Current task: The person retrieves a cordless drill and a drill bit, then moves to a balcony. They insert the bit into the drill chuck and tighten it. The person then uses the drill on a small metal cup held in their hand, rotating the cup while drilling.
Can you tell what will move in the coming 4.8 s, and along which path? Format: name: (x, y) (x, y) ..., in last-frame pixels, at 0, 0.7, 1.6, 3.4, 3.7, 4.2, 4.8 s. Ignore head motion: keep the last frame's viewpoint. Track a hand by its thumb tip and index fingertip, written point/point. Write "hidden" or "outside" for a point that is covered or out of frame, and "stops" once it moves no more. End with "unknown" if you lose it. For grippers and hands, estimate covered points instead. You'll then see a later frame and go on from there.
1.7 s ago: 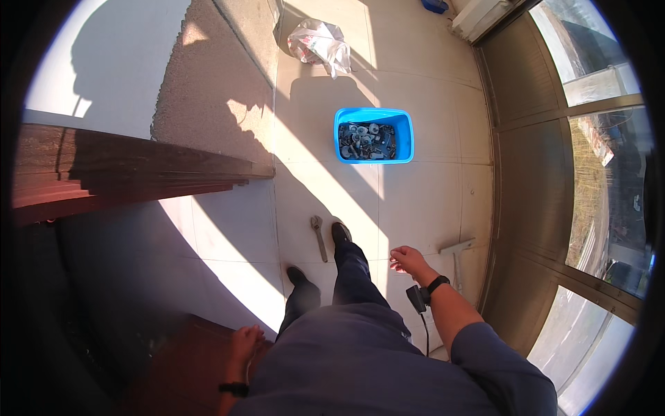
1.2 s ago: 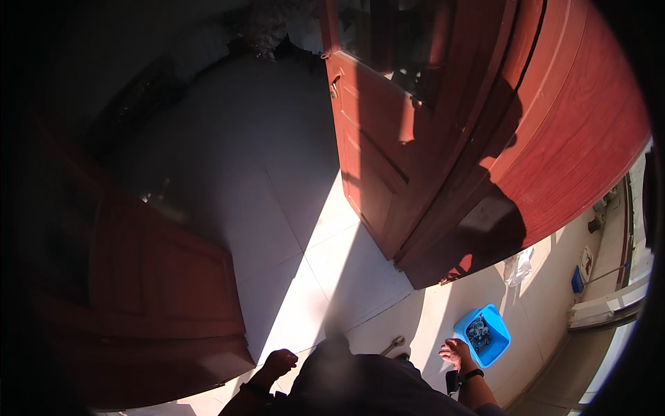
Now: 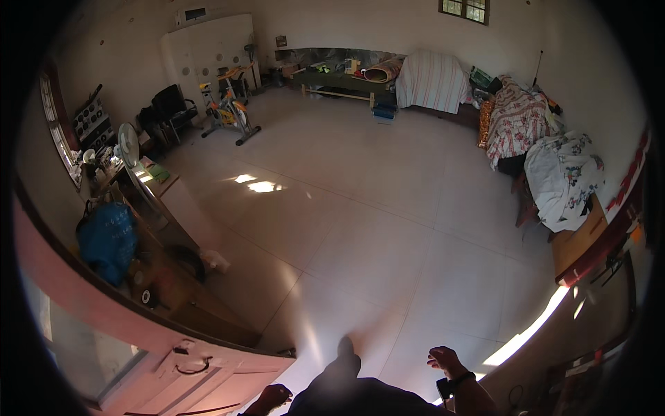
left hand: (289, 397)/(291, 398) (297, 299)/(297, 303) (283, 196)/(286, 205) (280, 106)/(280, 107) (284, 100)/(284, 102) (289, 86)/(288, 88) (292, 76)/(291, 78)
right hand: (430, 351)/(429, 353) (391, 235)/(392, 238) (341, 149)/(343, 154) (328, 101)/(329, 104) (330, 94)/(330, 97) (329, 85)/(330, 88) (323, 73)/(324, 76)

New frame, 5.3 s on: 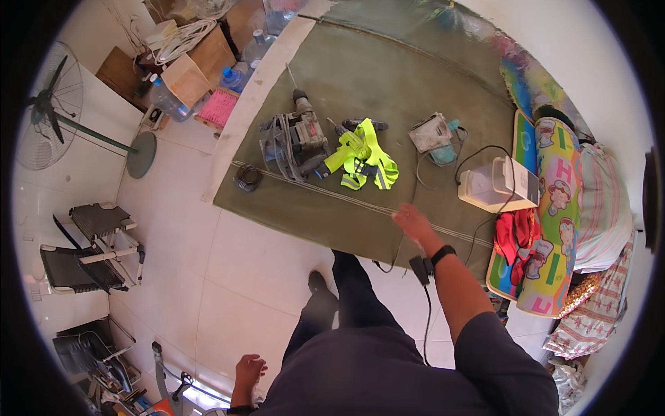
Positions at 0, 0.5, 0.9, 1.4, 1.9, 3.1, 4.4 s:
neon yellow reflective safety vest: (368, 158) (364, 161) (380, 180) (415, 216) (426, 156) stops
lime green cordless drill: (341, 152) (341, 152) (341, 152) (341, 152) (341, 152) (404, 207) (380, 201)
left hand: (261, 361)/(258, 356) (277, 360)/(272, 358) (272, 349)/(267, 347) (269, 338)/(265, 337) (274, 339)/(270, 338) (269, 337)/(265, 337) (280, 347)/(276, 346)
right hand: (392, 219)/(400, 205) (364, 150)/(375, 149) (394, 192)/(395, 189) (443, 234)/(445, 231) (397, 176)/(409, 161) (412, 215)/(414, 211) (364, 153)/(375, 149)

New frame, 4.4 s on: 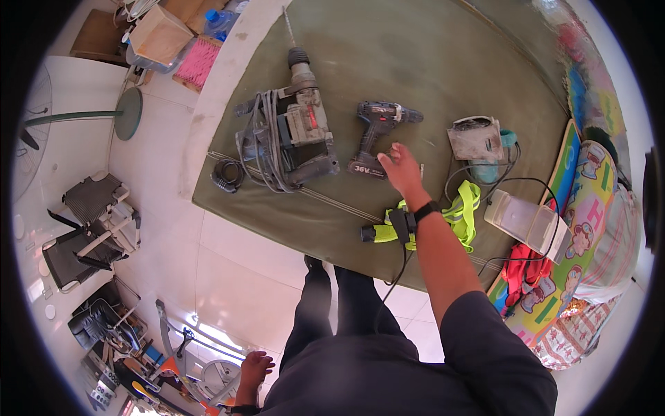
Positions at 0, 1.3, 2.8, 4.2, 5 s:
black and red cordless drill: (377, 125) (396, 196) outside outside outside
left hand: (268, 358)/(265, 353) (285, 356)/(283, 351) (362, 415)/(365, 410) outside outside
right hand: (378, 156)/(393, 146) (375, 231)/(378, 195) outside outside outside

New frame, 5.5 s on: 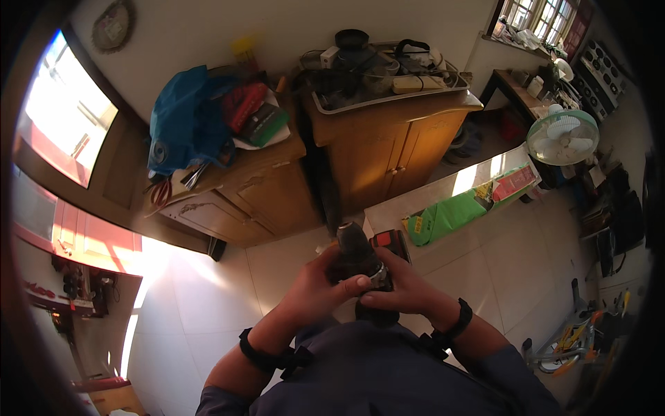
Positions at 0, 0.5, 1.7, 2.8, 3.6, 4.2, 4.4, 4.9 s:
black and red cordless drill: (369, 270) (393, 178) (403, 149) (403, 161) (403, 159) (353, 171) (329, 199) (232, 314)
thin metal drill bit: hidden hidden hidden hidden hidden (329, 124) (303, 170) hidden
left hand: (363, 274)/(359, 253) (306, 127)/(308, 129) (329, 96)/(335, 97) (329, 100)/(329, 101) (337, 82)/(336, 79) (336, 107)/(344, 100) (299, 157)/(308, 150) (203, 309)/(216, 285)
right hand: (360, 302)/(356, 255) (388, 185)/(387, 178) (405, 143)/(398, 155) (394, 167)/(394, 162) (408, 164)/(391, 165) (357, 176)/(344, 169) (333, 202)/(313, 195) (228, 317)/(225, 311)

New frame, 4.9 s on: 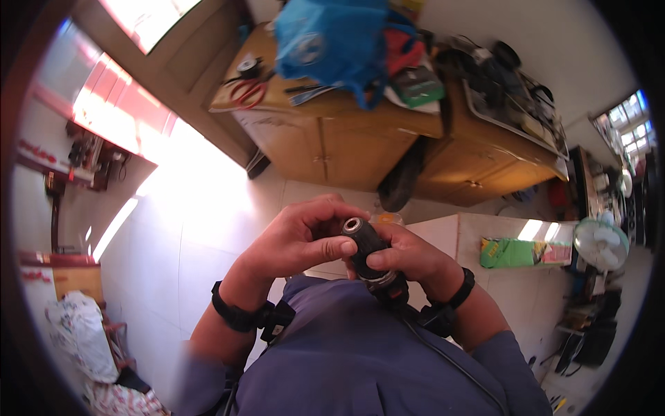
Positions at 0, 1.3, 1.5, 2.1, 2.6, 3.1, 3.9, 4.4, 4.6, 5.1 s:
black and red cordless drill: (376, 262) (96, 166) (98, 146) (105, 97) (136, 44) (169, 9) outside outside outside outside
thin metal drill bit: hidden (82, 155) (86, 141) hidden hidden hidden hidden hidden hidden outside
left hand: (354, 249)/(366, 221) (81, 155)/(84, 150) (85, 132)/(88, 129) (105, 84)/(108, 85) (137, 32)/(139, 34) outside/(177, 0) outside outside outside outside
right hand: (369, 263)/(344, 251) (91, 152)/(94, 170) (94, 132)/(97, 149) (108, 86)/(106, 99) (139, 37)/(139, 45) outside/(174, 8) outside outside outside outside

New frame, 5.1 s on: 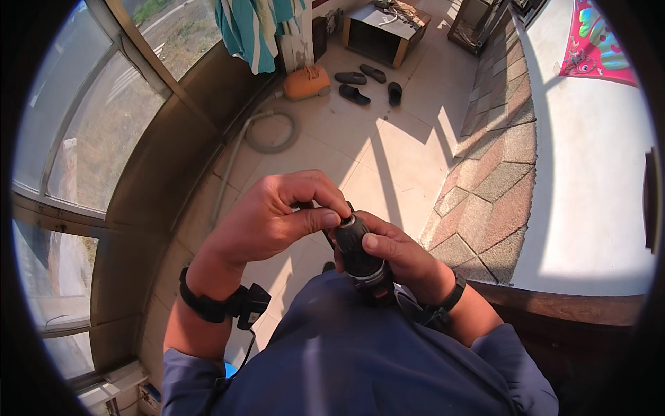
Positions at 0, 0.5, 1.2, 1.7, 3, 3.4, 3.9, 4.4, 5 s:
black and red cordless drill: (364, 262) (362, 243) (361, 206) (351, 228) (395, 226) (387, 235) (380, 239) (376, 242) (397, 210)
thin metal drill bit: (344, 219) (344, 197) (299, 187) hidden hidden hidden hidden hidden hidden
left hand: (338, 219)/(342, 218) (339, 201)/(334, 195) (276, 173)/(281, 178) (339, 236)/(346, 240) (392, 231)/(398, 243) (376, 242)/(389, 246) (366, 253)/(377, 253) (364, 256)/(373, 256) (369, 246)/(374, 249)
right hand: (362, 237)/(333, 226) (360, 217)/(331, 211) (363, 267)/(354, 239) (352, 258)/(346, 236) (397, 242)/(396, 228) (395, 253)/(390, 231) (391, 248)/(389, 229) (384, 255)/(382, 233) (397, 217)/(389, 214)

